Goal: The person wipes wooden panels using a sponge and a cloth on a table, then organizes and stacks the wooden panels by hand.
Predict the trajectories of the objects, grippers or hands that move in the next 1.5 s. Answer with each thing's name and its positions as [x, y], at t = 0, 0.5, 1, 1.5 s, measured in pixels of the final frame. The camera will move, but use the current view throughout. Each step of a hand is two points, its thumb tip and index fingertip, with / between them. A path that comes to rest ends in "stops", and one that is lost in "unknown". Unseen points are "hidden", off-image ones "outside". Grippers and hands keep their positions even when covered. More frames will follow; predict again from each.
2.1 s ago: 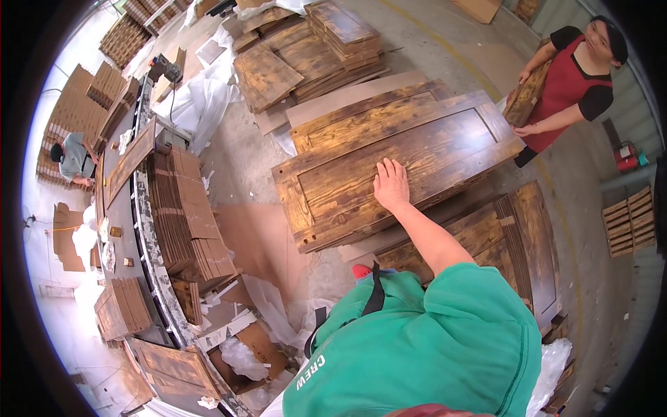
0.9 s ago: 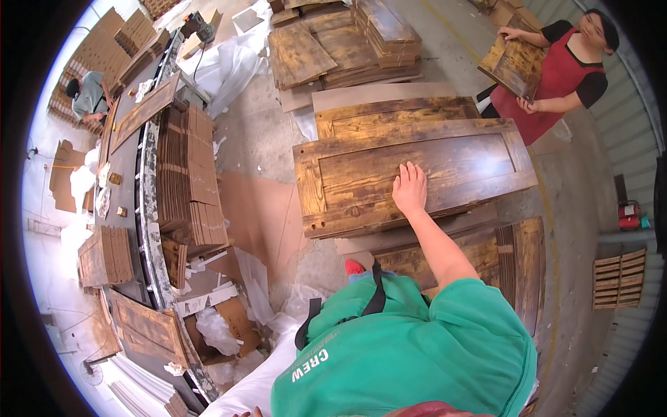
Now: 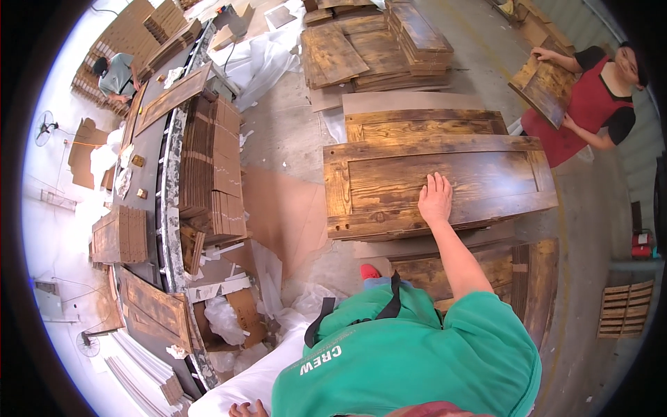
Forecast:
left hand: [257, 402]/[248, 405] [248, 383]/[244, 385] [234, 243]/[235, 244] [187, 164]/[201, 156]
right hand: [425, 188]/[431, 176] [428, 190]/[434, 177] [404, 198]/[419, 191] [388, 201]/[405, 196]

